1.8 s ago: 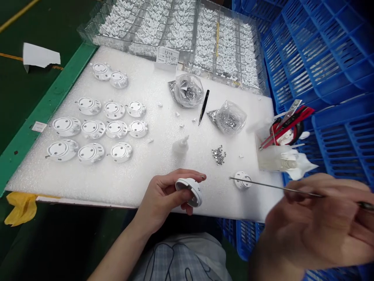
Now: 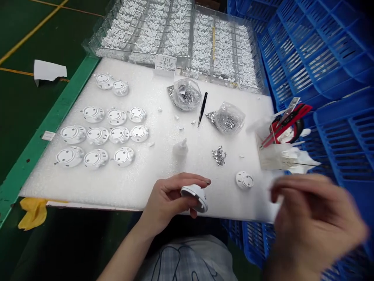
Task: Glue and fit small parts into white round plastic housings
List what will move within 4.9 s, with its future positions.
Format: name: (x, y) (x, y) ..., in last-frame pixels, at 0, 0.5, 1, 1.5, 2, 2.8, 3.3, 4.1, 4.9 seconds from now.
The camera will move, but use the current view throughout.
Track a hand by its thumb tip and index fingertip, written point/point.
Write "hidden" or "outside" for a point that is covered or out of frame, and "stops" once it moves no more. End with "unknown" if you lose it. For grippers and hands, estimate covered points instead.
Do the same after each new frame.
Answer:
white round plastic housing: (195, 197) (197, 204) (197, 203) (201, 197) (207, 199) (203, 192) (203, 192) (201, 195) (200, 199)
tiny white and silver fitting: hidden hidden hidden (227, 182) (226, 184) (219, 189) (213, 188) (209, 192) (210, 199)
left hand: (205, 203)/(205, 188) (208, 210)/(209, 194) (208, 207)/(210, 193) (206, 198)/(213, 187) (203, 194)/(215, 191) (194, 186)/(208, 186) (193, 187)/(207, 185) (198, 197)/(207, 190) (196, 200)/(205, 193)

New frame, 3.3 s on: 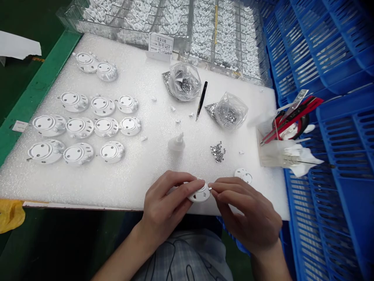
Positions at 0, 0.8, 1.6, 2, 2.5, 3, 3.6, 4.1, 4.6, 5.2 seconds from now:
white round plastic housing: (199, 192) (198, 196) (197, 200) stops
tiny white and silver fitting: (210, 188) (206, 192) (208, 200) (208, 201) (207, 199) hidden hidden hidden (209, 204) hidden
left hand: (189, 186)/(205, 184) (194, 198)/(204, 190) (192, 201)/(202, 194) stops
right hand: (215, 198)/(210, 200) (215, 205)/(204, 211) (214, 205)/(213, 207) (211, 202)/(207, 205) (210, 201)/(206, 206) (209, 202)/(206, 203) (210, 202)/(207, 205) (210, 202)/(205, 205) (211, 203)/(210, 204) (208, 202)/(206, 205)

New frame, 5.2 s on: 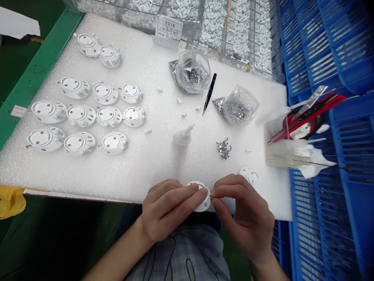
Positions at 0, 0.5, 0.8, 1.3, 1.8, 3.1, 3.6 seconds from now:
left hand: (195, 197)/(206, 192) (200, 203)/(205, 196) (202, 203)/(208, 195) (199, 191)/(211, 187) (205, 192)/(207, 188) (204, 196)/(209, 194) (209, 199)/(212, 192)
right hand: (212, 199)/(211, 202) (217, 193)/(213, 184) (218, 191)/(215, 185) (213, 189)/(210, 186) (211, 192)/(209, 186) (206, 195)/(202, 186) (202, 199)/(209, 193)

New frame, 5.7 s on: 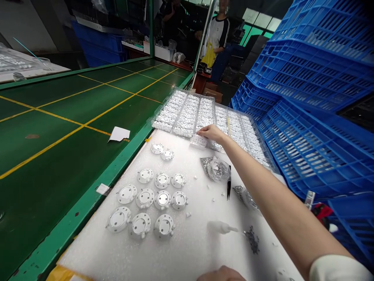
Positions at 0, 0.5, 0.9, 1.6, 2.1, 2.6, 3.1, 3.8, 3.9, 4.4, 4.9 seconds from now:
tiny white and silver fitting: hidden (266, 137) (276, 275) outside outside outside outside outside stops
right hand: (195, 133)/(198, 133) (265, 140)/(261, 143) (275, 272)/(271, 269) outside outside outside outside outside outside outside outside

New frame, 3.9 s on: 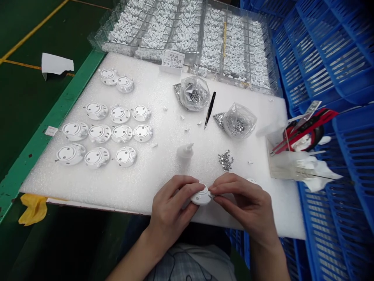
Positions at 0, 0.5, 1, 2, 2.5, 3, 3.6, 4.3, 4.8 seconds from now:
white round plastic housing: (201, 196) (201, 196) (201, 197) (201, 199) (203, 203) (208, 201) stops
left hand: (199, 191)/(206, 189) (198, 190)/(207, 189) (198, 190)/(207, 190) (199, 193)/(206, 192) (201, 200)/(214, 191) (209, 208)/(221, 194) (214, 220)/(221, 194) (214, 224)/(220, 197) (213, 218)/(219, 193)
right hand: (213, 196)/(209, 194) (210, 197)/(206, 192) (210, 196)/(210, 196) (210, 200)/(211, 198) (211, 205)/(211, 203) (214, 201)/(218, 197) (216, 202)/(221, 200) (215, 201)/(219, 202) (216, 199)/(216, 196)

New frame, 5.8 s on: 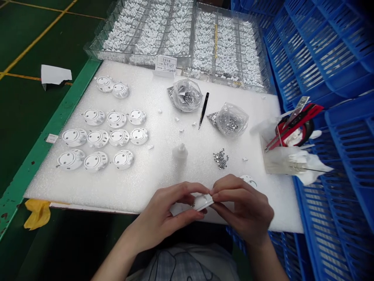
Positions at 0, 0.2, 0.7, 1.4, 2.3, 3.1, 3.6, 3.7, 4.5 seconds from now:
white round plastic housing: (203, 202) (203, 202) (203, 206) (204, 209) (203, 209) (204, 220) stops
left hand: (206, 215)/(212, 195) (205, 216)/(212, 195) (205, 223)/(212, 201) (207, 230)/(215, 202) (208, 232)/(214, 204) (208, 243)/(213, 212) (208, 241)/(214, 209) (208, 241)/(214, 210) (209, 235)/(216, 210)
right hand: (208, 200)/(212, 201) (210, 201)/(213, 203) (209, 202)/(211, 205) (212, 203)/(212, 207) (211, 204)/(211, 204) (215, 213)/(212, 220) (214, 213)/(213, 218) (213, 212)/(213, 218) (214, 205)/(207, 212)

